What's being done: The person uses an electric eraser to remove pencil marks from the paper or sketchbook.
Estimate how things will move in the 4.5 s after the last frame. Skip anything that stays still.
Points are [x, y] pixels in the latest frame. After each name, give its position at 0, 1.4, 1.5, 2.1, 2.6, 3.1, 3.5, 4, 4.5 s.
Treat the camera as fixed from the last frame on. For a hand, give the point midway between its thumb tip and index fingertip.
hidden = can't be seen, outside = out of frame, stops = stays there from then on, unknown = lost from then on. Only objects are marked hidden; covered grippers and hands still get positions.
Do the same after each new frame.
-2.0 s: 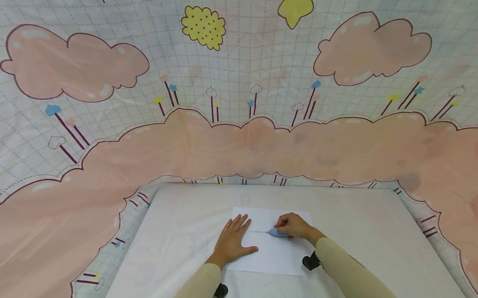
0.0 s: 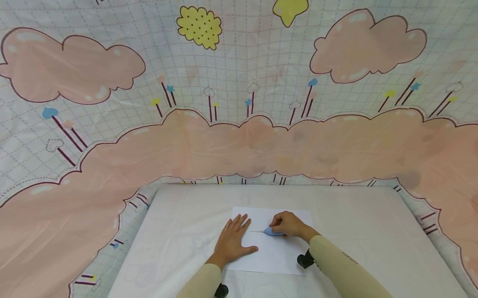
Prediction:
light blue electric eraser: [273, 232] [269, 231] [269, 231] [270, 231] [272, 232] [268, 231] [264, 230] stops
right hand: [266, 230] [261, 229] [261, 229] [262, 230] [266, 231] [262, 230] [258, 230] stops

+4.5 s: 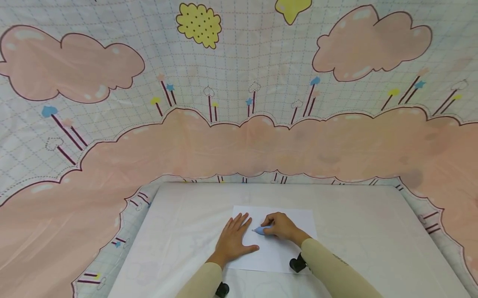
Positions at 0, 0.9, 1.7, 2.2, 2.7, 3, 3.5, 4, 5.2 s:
light blue electric eraser: [263, 230] [272, 232] [268, 231] [265, 231] [273, 231] [275, 231] [273, 231] [270, 232] [274, 231]
right hand: [257, 230] [266, 232] [261, 232] [259, 232] [267, 231] [268, 230] [267, 230] [263, 230] [267, 228]

